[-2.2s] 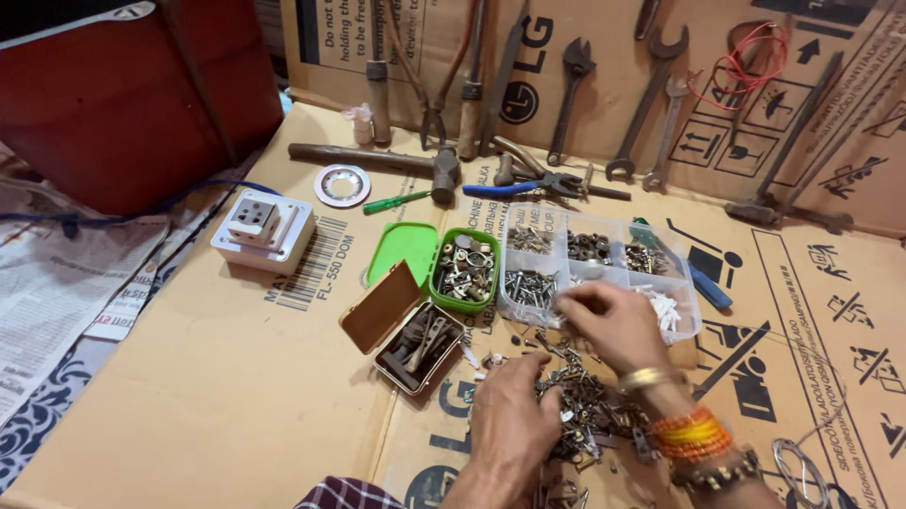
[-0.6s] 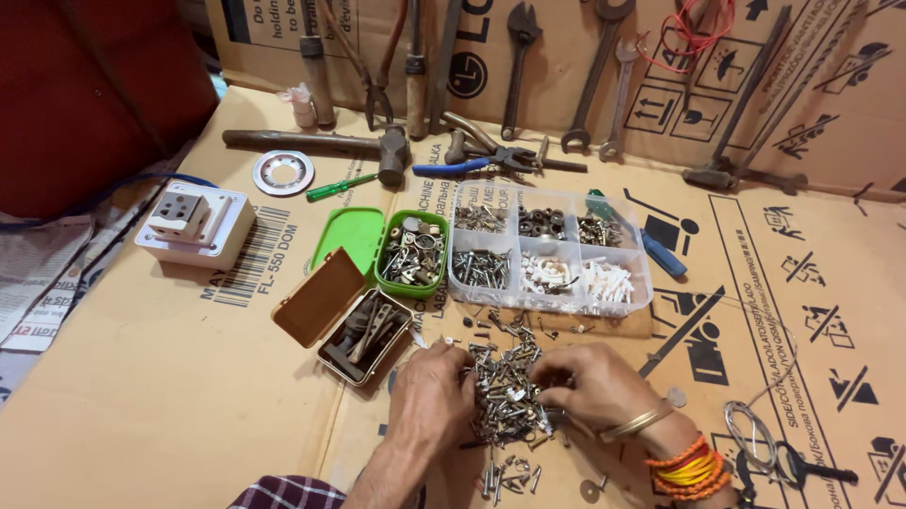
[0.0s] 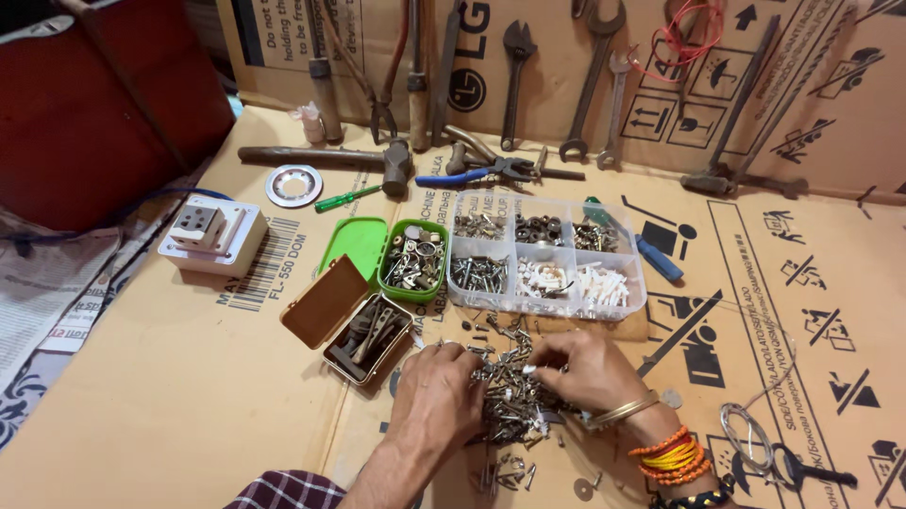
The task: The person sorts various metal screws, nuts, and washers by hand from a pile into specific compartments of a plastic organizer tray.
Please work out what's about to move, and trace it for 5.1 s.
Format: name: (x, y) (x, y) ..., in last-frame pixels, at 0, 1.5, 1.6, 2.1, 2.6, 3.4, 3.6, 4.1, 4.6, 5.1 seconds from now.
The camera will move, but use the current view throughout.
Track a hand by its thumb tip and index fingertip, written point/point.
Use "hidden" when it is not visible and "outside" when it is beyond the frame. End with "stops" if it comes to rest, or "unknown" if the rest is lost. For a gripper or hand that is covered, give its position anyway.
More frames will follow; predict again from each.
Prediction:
flat silver metal plate with holes: hidden (586, 416) (586, 416) (587, 415) (567, 391) (473, 297) (454, 277) (410, 234) stops
long steel screw: hidden hidden hidden hidden hidden hidden hidden hidden (561, 392) (539, 278)
left hand: (477, 383)/(471, 369) (496, 413)/(497, 378) (503, 432)/(506, 392) (501, 433)/(502, 384) (480, 394)/(495, 372) (487, 391)/(489, 364) (489, 397)/(489, 369) (485, 401)/(483, 369) stops
right hand: (537, 375)/(533, 366) (606, 407)/(607, 395) (608, 432)/(610, 403) (597, 408)/(609, 415) (578, 395)/(583, 397) (412, 227)/(413, 227) (420, 227)/(415, 229) (586, 372)/(582, 362) (581, 390)/(577, 378) (538, 288)/(535, 280)

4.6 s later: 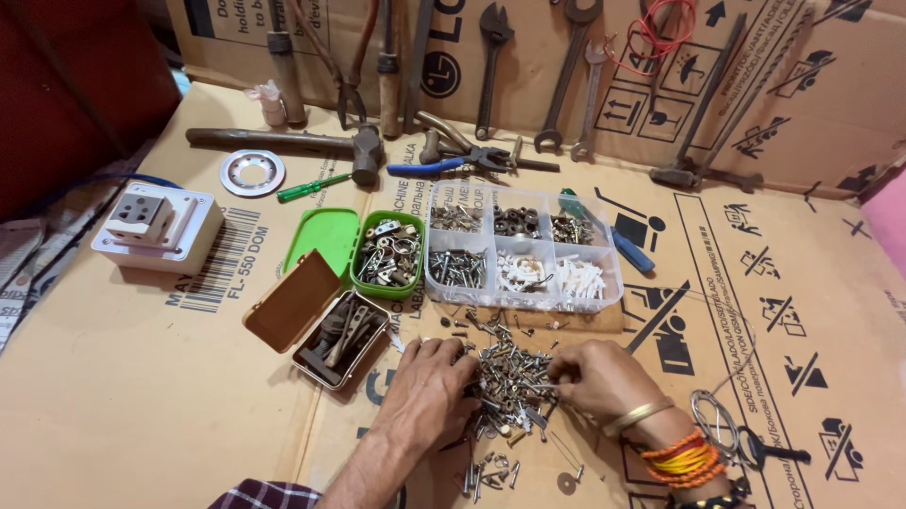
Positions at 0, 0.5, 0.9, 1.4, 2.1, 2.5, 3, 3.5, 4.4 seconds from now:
long steel screw: (544, 386) (522, 273) (482, 279) hidden hidden hidden hidden hidden hidden
small metal screw: hidden hidden hidden hidden hidden (524, 342) (535, 339) (474, 247) hidden
left hand: (470, 404)/(469, 360) (469, 400)/(469, 362) (470, 402)/(467, 366) (467, 400)/(469, 372) (462, 396)/(459, 373) (462, 402)/(459, 374) (458, 396)/(459, 368) (452, 389)/(453, 367) (449, 383)/(451, 354)
right hand: (563, 383)/(559, 371) (522, 283)/(519, 275) (483, 281)/(480, 275) (545, 361)/(543, 343) (524, 351)/(525, 342) (532, 346)/(528, 336) (536, 335)/(528, 331) (476, 252)/(476, 242) (520, 384)/(523, 385)

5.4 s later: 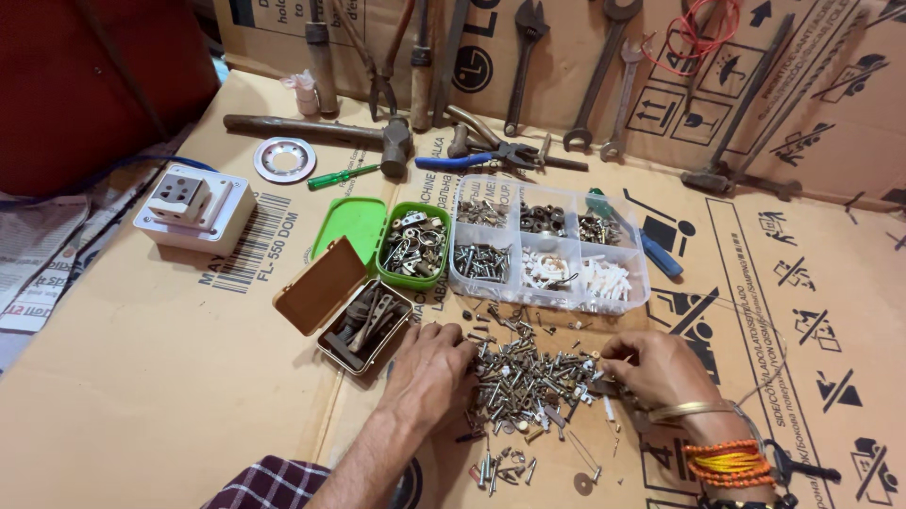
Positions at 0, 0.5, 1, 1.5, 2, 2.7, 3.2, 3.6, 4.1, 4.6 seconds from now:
small metal screw: hidden hidden (583, 324) (569, 320) (509, 280) hidden hidden hidden hidden hidden
small brass screw: hidden hidden hidden hidden hidden hidden (525, 351) (521, 347) (498, 202) hidden
right hand: (604, 365)/(606, 357) (579, 368)/(583, 363) (599, 326)/(591, 321) (568, 316)/(561, 306) (521, 284)/(511, 276) (523, 395)/(522, 380) (537, 352)/(520, 344) (526, 346)/(518, 334) (499, 203)/(500, 196) (567, 310)/(569, 303)

